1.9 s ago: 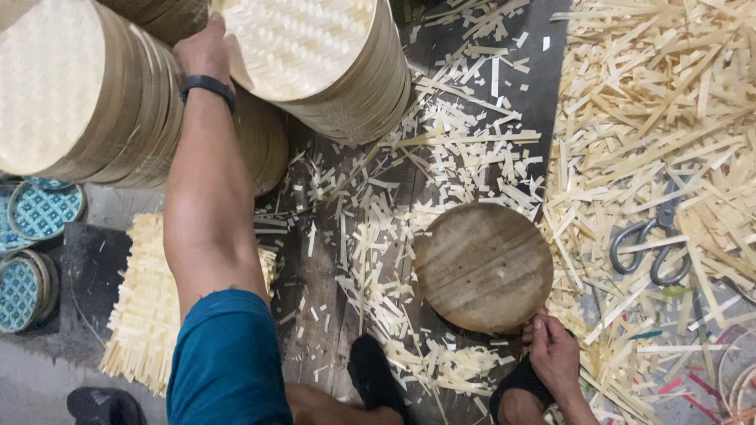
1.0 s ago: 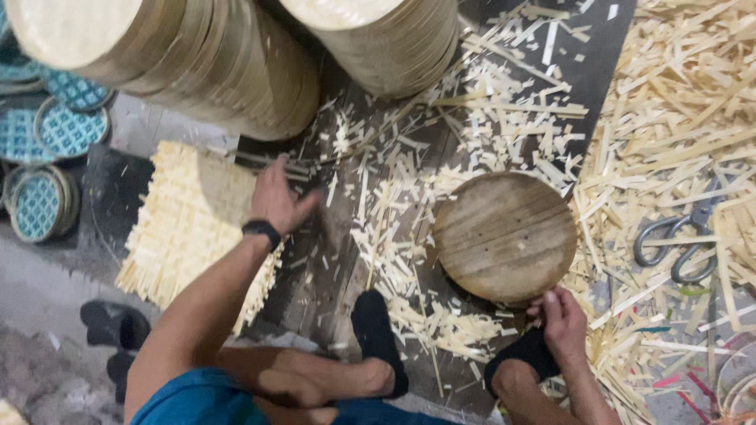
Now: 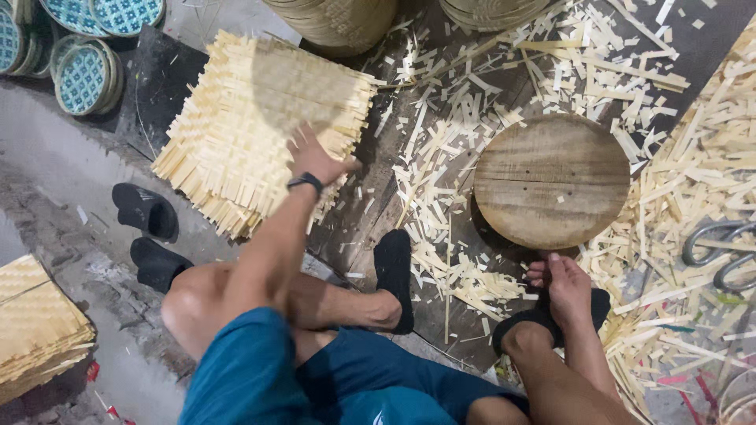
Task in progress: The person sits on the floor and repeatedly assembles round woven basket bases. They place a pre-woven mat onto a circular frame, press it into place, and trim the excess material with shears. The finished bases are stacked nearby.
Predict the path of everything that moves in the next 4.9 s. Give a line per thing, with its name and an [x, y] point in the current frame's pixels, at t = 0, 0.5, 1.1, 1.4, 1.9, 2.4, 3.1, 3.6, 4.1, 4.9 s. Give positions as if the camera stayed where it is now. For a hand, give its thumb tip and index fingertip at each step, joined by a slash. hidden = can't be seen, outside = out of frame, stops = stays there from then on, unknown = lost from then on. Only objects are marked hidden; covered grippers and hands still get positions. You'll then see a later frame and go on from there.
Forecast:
woven bamboo mat: [269, 128] [152, 102] [246, 119] [248, 118] [241, 131] [435, 129] [573, 165] [582, 164] [590, 181] [590, 181]
left hand: [351, 162]/[308, 120] [133, 144]/[158, 120] [308, 174]/[284, 155] [297, 157]/[285, 146] [268, 139]/[264, 142] [378, 220]/[383, 221] [472, 145]/[450, 125] [478, 152]/[473, 145] [473, 155]/[458, 138] [636, 197]/[658, 182]
right hand: [553, 255]/[541, 259] [556, 252]/[546, 256] [552, 257]/[544, 260] [552, 261]/[544, 263] [550, 265]/[544, 262] [582, 267]/[565, 263] [612, 234]/[621, 226] [620, 225]/[636, 213] [744, 354]/outside outside

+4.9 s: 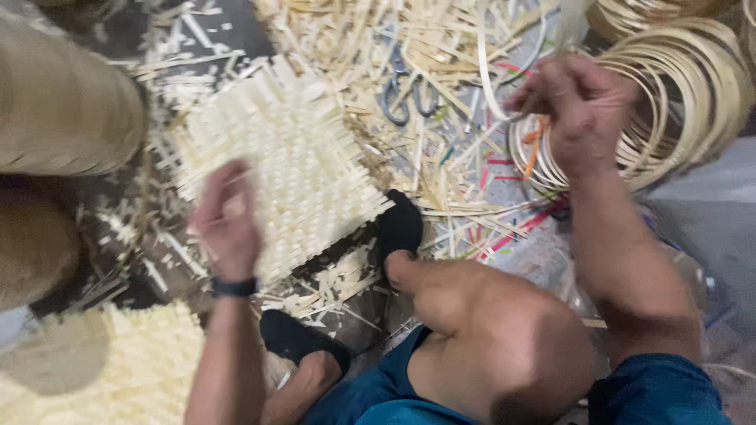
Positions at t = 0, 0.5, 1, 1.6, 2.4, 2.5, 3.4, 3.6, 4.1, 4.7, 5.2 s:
thin bamboo hoop: [532, 41] [235, 131] [216, 182] [227, 164] [303, 273] [299, 287] [219, 176] [244, 215] [234, 199] [233, 187] [236, 182]
left hand: [249, 178]/[239, 162] [121, 207]/[142, 200] [85, 236]/[136, 252] [122, 247]/[164, 226] [163, 211]/[226, 216] [142, 204]/[219, 236] [102, 235]/[132, 240] [111, 217]/[129, 244] [99, 211]/[116, 242] [134, 231]/[158, 251] [153, 245]/[178, 258]
right hand: [544, 71]/[533, 80] [333, 96]/[349, 35] [264, 73]/[287, 105] [318, 106]/[312, 116] [210, 253]/[205, 235] [207, 256]/[202, 247] [313, 97]/[296, 116] [303, 117]/[294, 139] [314, 103]/[328, 147] [315, 123]/[321, 151] [323, 122]/[329, 158]

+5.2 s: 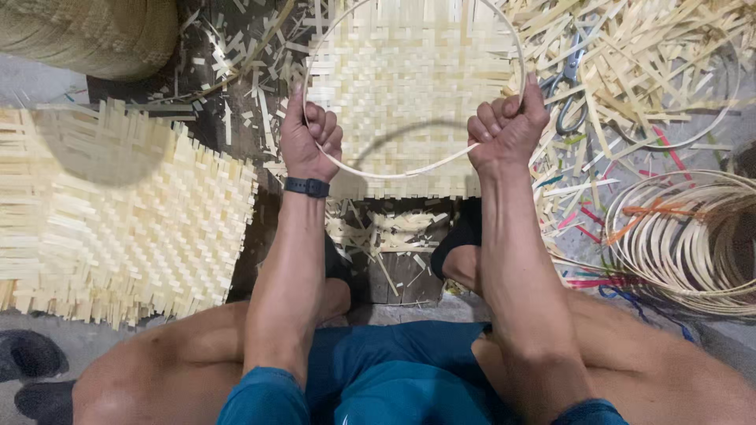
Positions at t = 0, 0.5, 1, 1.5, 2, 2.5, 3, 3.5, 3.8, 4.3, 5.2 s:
woven bamboo mat: [408, 97] [408, 97] [408, 97] [408, 97] [408, 97] [459, 80] [480, 86] [459, 89] [454, 91] [449, 95] [431, 89]
thin bamboo hoop: [413, 77] [404, 106] [404, 107] [408, 108] [409, 114] [432, 116] [438, 113] [419, 113] [417, 114] [420, 116] [402, 83]
left hand: [292, 87]/[307, 116] [332, 100]/[327, 89] [339, 110]/[330, 98] [343, 110]/[336, 103] [344, 115]/[338, 110] [420, 40]/[418, 35] [431, 24]/[427, 33] [414, 34]/[406, 46] [404, 29]/[399, 36] [357, 85]/[357, 105] [318, 68]/[318, 74]
right hand: [540, 71]/[515, 111] [475, 106]/[480, 102] [468, 108]/[474, 102] [475, 110]/[479, 104] [474, 111]/[478, 107] [386, 184]/[390, 138] [455, 33]/[455, 38] [467, 43]/[458, 72] [461, 23]/[457, 40] [377, 57]/[414, 66] [480, 132]/[489, 117]

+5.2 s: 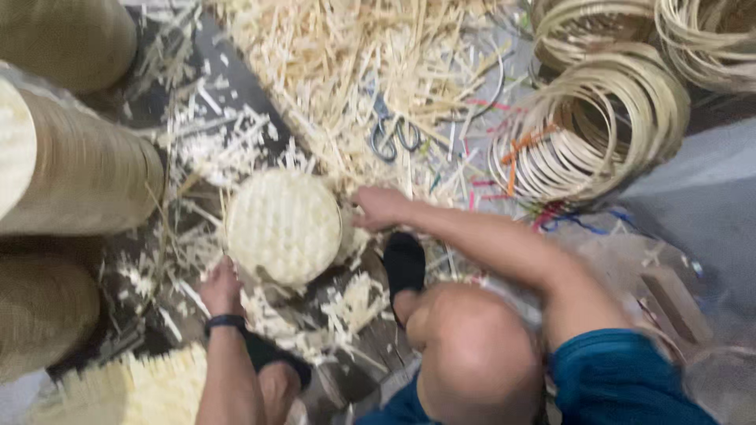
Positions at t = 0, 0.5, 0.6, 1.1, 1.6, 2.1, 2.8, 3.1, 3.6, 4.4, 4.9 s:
round wooden mold: hidden hidden [315, 247] [311, 238] [320, 232] [321, 237] [320, 238] [320, 241] [326, 240] [328, 244] [336, 253]
woven bamboo mat: [285, 227] [281, 222] [309, 242] [304, 242] [314, 236] [320, 235] [319, 237] [318, 239] [325, 240] [327, 245] [333, 254]
thin bamboo hoop: [285, 227] [292, 232] [314, 250] [312, 239] [321, 234] [321, 237] [320, 238] [320, 241] [326, 240] [328, 244] [336, 253]
metal shears: [389, 123] [389, 123] [389, 123] [389, 123] [389, 123] [400, 150] [428, 208] [388, 210] [384, 202] [365, 192] [358, 206]
left hand: [225, 257]/[230, 259] [223, 272]/[232, 272] [224, 283]/[239, 279] [244, 275]/[246, 272] [249, 253]/[241, 248] [362, 245]/[292, 235] [356, 240]/[290, 236] [354, 246]/[289, 233] [359, 261]/[303, 226] [350, 281]/[316, 224] [344, 293]/[329, 226]
right hand: [352, 222]/[356, 207] [360, 178]/[358, 182] [373, 181]/[362, 192] [321, 284]/[290, 225] [327, 278]/[295, 227] [406, 183]/[423, 159] [423, 220]/[434, 208] [396, 218]/[414, 209] [399, 206]/[405, 192] [378, 206]/[397, 185] [381, 207]/[393, 195]

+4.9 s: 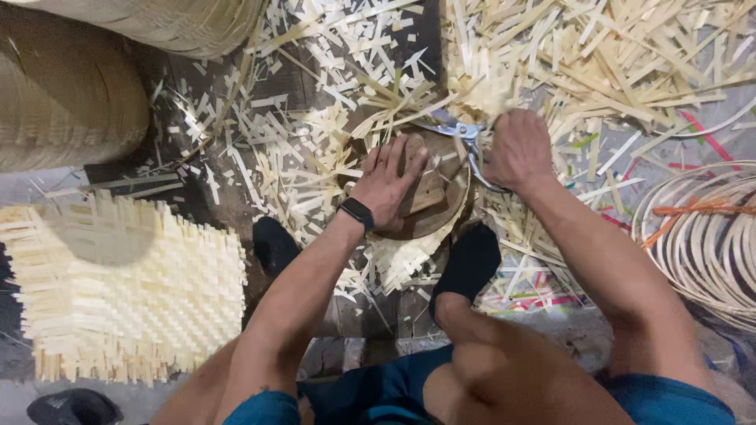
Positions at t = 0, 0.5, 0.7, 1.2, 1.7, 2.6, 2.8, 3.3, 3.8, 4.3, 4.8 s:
round wooden mold: [410, 181] [405, 180] [401, 184] [404, 185] [403, 185] [395, 182] [397, 182] [407, 180] [405, 187] [401, 191] [409, 193]
woven bamboo mat: [408, 183] [401, 181] [398, 187] [400, 185] [397, 185] [392, 177] [396, 177] [407, 180] hidden hidden hidden
thin bamboo hoop: [410, 181] [405, 180] [401, 184] [404, 185] [403, 185] [395, 182] [397, 182] [407, 180] [405, 187] [401, 191] [409, 192]
metal shears: [465, 135] [462, 128] [482, 142] [452, 133] [458, 131] [457, 134] [446, 123] [438, 126] [447, 133] [458, 102] [556, 126]
left hand: [397, 227]/[419, 147] [441, 196]/[378, 148] [432, 212]/[389, 145] [418, 222]/[415, 146] [443, 190]/[369, 151] [425, 221]/[399, 151] [436, 186]/[365, 151] [440, 215]/[404, 143] [414, 240]/[427, 161] [403, 247]/[432, 177] [393, 135]/[375, 126]
right hand: [491, 149]/[515, 141] [486, 142]/[502, 132] [496, 149]/[518, 137] [469, 138]/[482, 135] [494, 144]/[505, 130] [509, 145]/[521, 143] [496, 143]/[509, 139] [489, 137]/[506, 130] [504, 140]/[524, 132] [507, 123]/[532, 114] [539, 166]/[559, 149]

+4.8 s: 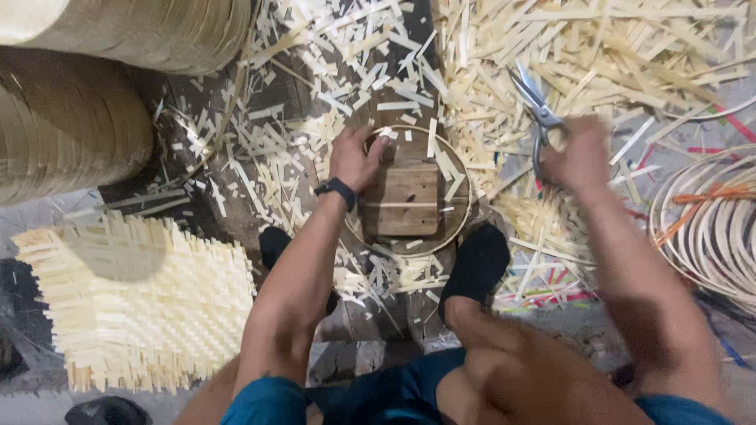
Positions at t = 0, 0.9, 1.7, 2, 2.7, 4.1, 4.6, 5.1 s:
round wooden mold: [404, 192] [414, 193] [405, 163] [406, 151] [407, 165] [560, 164] [562, 160] [467, 146]
woven bamboo mat: hidden hidden hidden hidden [376, 158] outside outside [28, 1]
thin bamboo hoop: [404, 191] [415, 191] [408, 160] [409, 148] [380, 158] outside outside [35, 5]
metal shears: [543, 118] [532, 139] [532, 139] [532, 139] [532, 139] [532, 139] [532, 139] hidden
left hand: [384, 135]/[367, 128] [356, 178]/[350, 176] [370, 203]/[379, 204] [380, 206]/[388, 207] [337, 179]/[341, 156] [45, 4]/outside [45, 19]/outside [379, 142]/[381, 130]
right hand: [536, 159]/[556, 140] [471, 187]/[474, 188] [460, 188]/[457, 189] [456, 188]/[456, 182] [423, 195]/[455, 133] [527, 180]/[614, 124] [529, 180]/[615, 119] [553, 145]/[513, 120]

